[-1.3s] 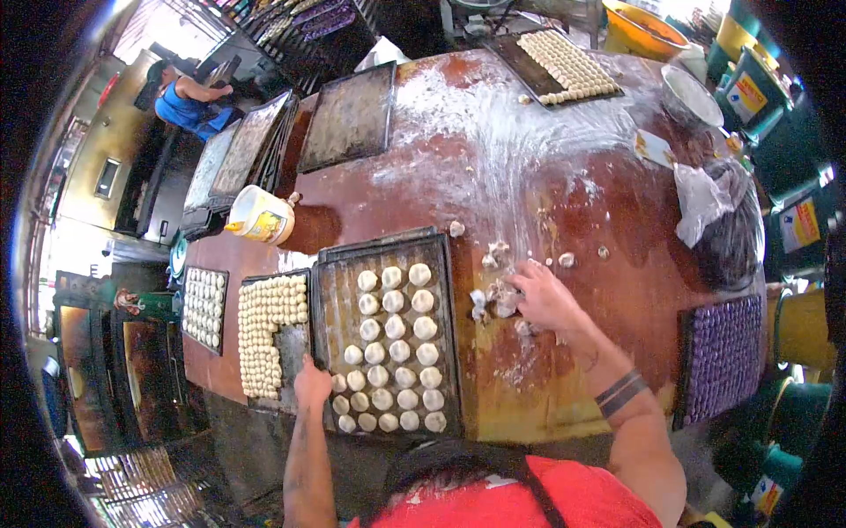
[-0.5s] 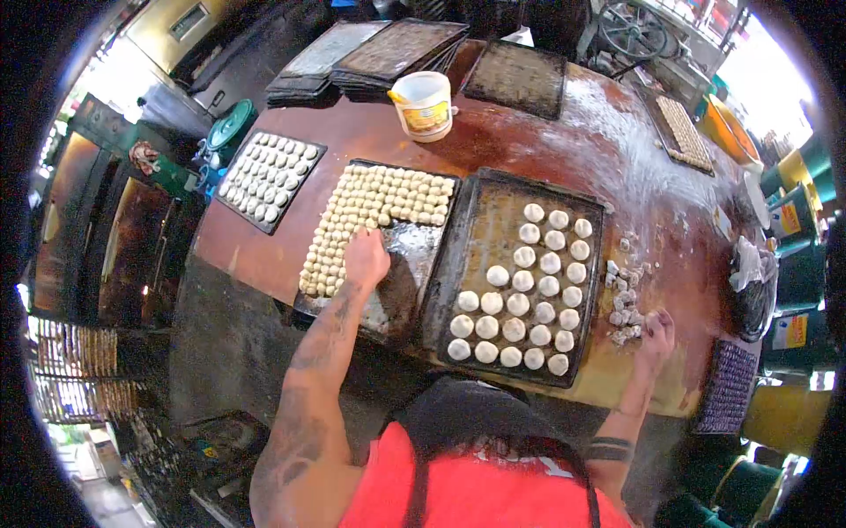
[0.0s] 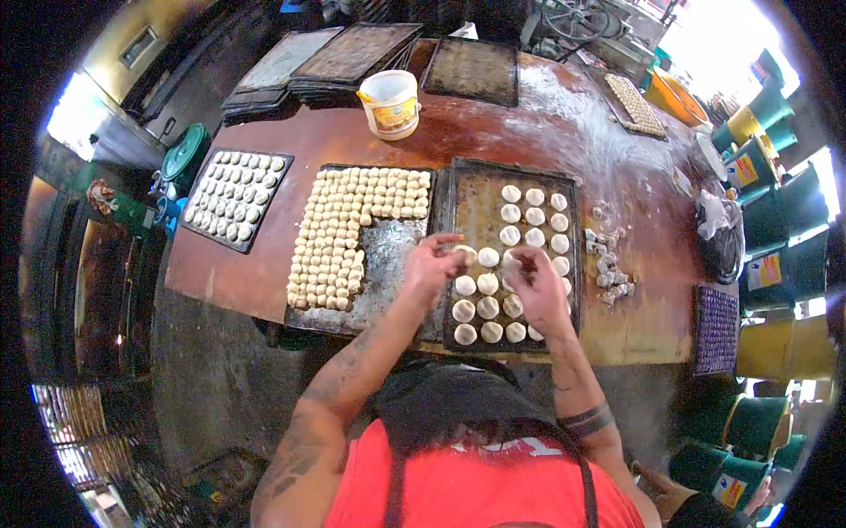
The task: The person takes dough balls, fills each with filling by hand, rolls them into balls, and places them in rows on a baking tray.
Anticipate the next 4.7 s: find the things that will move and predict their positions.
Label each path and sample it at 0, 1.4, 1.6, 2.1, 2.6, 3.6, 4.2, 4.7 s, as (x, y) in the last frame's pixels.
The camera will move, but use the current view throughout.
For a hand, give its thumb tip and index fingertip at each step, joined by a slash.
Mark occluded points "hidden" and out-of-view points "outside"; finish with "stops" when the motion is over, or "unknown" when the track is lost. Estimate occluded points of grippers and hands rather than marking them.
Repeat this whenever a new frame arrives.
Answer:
pale dough ball: (464, 255) (544, 260) (499, 264) (462, 285) (463, 262) stops
pale dough ball: hidden hidden hidden hidden (358, 254) (554, 230) (553, 249) (490, 244)
floured filling piece: hidden hidden hidden hidden (592, 252) (555, 239) hidden hidden
left hand: (461, 252)/(459, 244) (541, 261)/(544, 260) (492, 267)/(487, 263) (383, 279)/(377, 267) (358, 255)/(355, 251) (548, 235)/(547, 229) (558, 244)/(554, 233) (490, 264)/(475, 246)
right hand: (507, 273)/(514, 258) (525, 271)/(533, 247) (495, 286)/(502, 262) (455, 291)/(452, 266) (595, 252)/(596, 242) (555, 234)/(548, 229) (535, 263)/(542, 237) (494, 240)/(497, 238)

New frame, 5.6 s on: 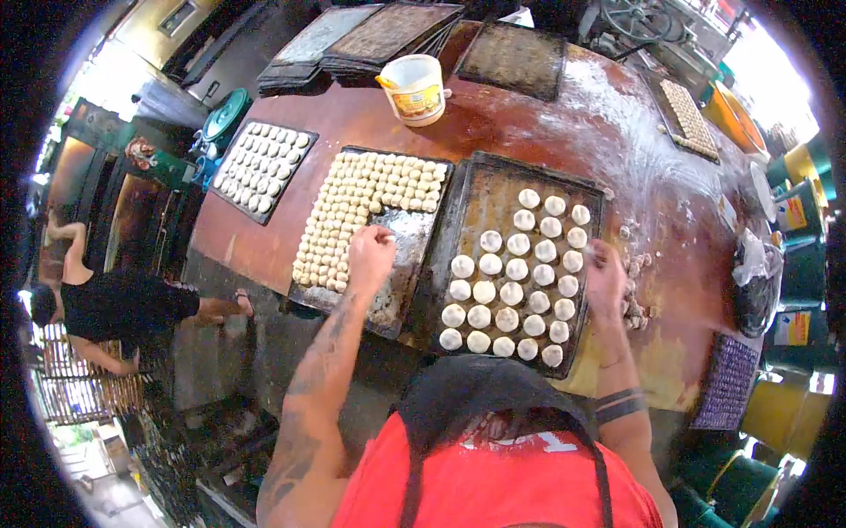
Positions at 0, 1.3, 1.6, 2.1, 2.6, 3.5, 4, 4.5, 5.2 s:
pale dough ball: (385, 238) (529, 239) (541, 260) (467, 237) stops
pale dough ball: hidden hidden hidden hidden hidden (486, 248) (536, 252) (541, 232) (503, 248)
left hand: (388, 241)/(387, 238) (521, 241)/(525, 230) (529, 270)/(533, 263) (433, 257)/(422, 239) (378, 269)/(371, 264) (495, 261)/(487, 241) (531, 255)/(534, 242) (539, 238)/(540, 224) (495, 253)/(488, 233)
right hand: (583, 257)/(589, 244) (533, 267)/(534, 249) (518, 268)/(528, 253) (466, 243)/(472, 225) (618, 224)/(616, 212) (529, 266)/(534, 250) (538, 268)/(541, 251) (547, 253)/(548, 230) (504, 252)/(510, 243)

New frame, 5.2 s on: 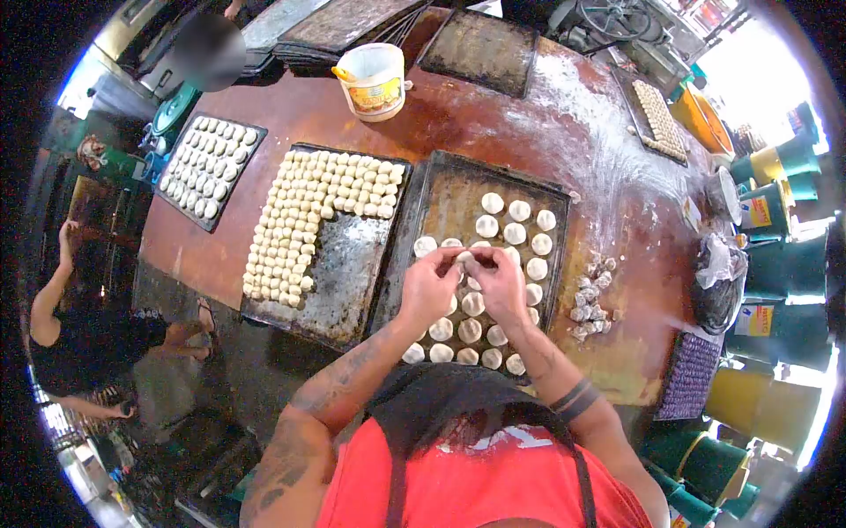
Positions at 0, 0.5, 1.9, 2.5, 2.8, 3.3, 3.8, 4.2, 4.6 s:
pale dough ball: (465, 259) hidden (459, 223) stops
pale dough ball: hidden hidden (498, 294) (489, 264) (497, 291) (435, 220) stops
pale dough ball: hidden hidden hidden hidden hidden hidden (328, 209) (463, 274) (514, 292)
floured filling piece: hidden hidden hidden hidden hidden hidden hidden (579, 292) (517, 294)
left hand: (458, 266)/(450, 244) (436, 283)/(435, 267) (500, 306)/(497, 282) (492, 275)/(491, 256) (499, 293)/(504, 283) (411, 267)/(404, 223) (324, 214)/(330, 204) (463, 278)/(466, 264) (518, 292)/(522, 279)
right hand: (467, 264)/(473, 253) (450, 248)/(452, 235) (500, 314)/(500, 291) (494, 294)/(500, 275) (481, 296)/(489, 278) (440, 222)/(445, 216) (477, 229)/(481, 212) (575, 297)/(580, 287) (519, 308)/(525, 290)

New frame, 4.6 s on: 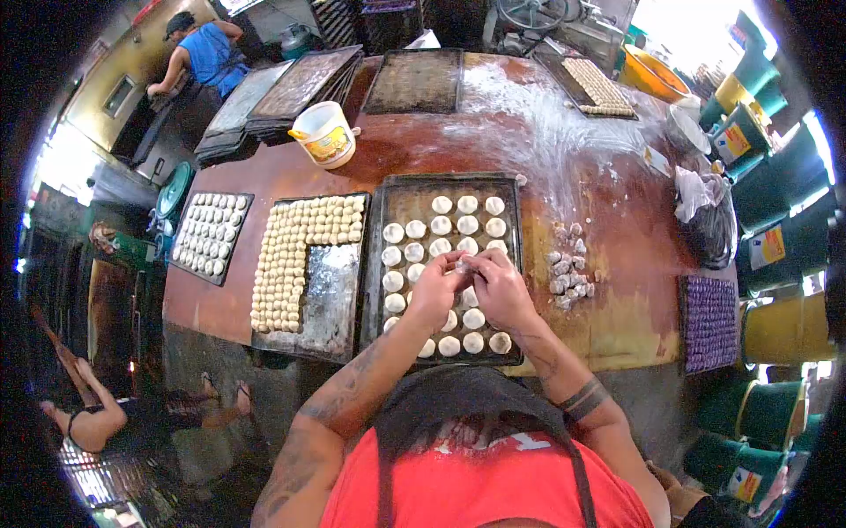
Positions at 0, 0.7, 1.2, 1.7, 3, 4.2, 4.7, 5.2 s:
pale dough ball: (461, 265) (456, 245) (460, 250) (417, 206) stops
pale dough ball: hidden hidden hidden hidden (415, 240) (437, 231) (408, 225) (393, 210)
left hand: (467, 265)/(470, 256) (458, 241)/(459, 230) (446, 253)/(455, 250) (395, 261)/(388, 237) (413, 250)/(414, 239) (442, 228)/(444, 220) (401, 241)/(384, 223) (367, 295)/(365, 286)
right hand: (471, 279)/(470, 261) (470, 247)/(464, 236) (435, 268)/(445, 244) (419, 210)/(424, 197) (425, 245)/(419, 233) (422, 244)/(421, 220) (411, 227)/(412, 219) (391, 224)/(390, 207)

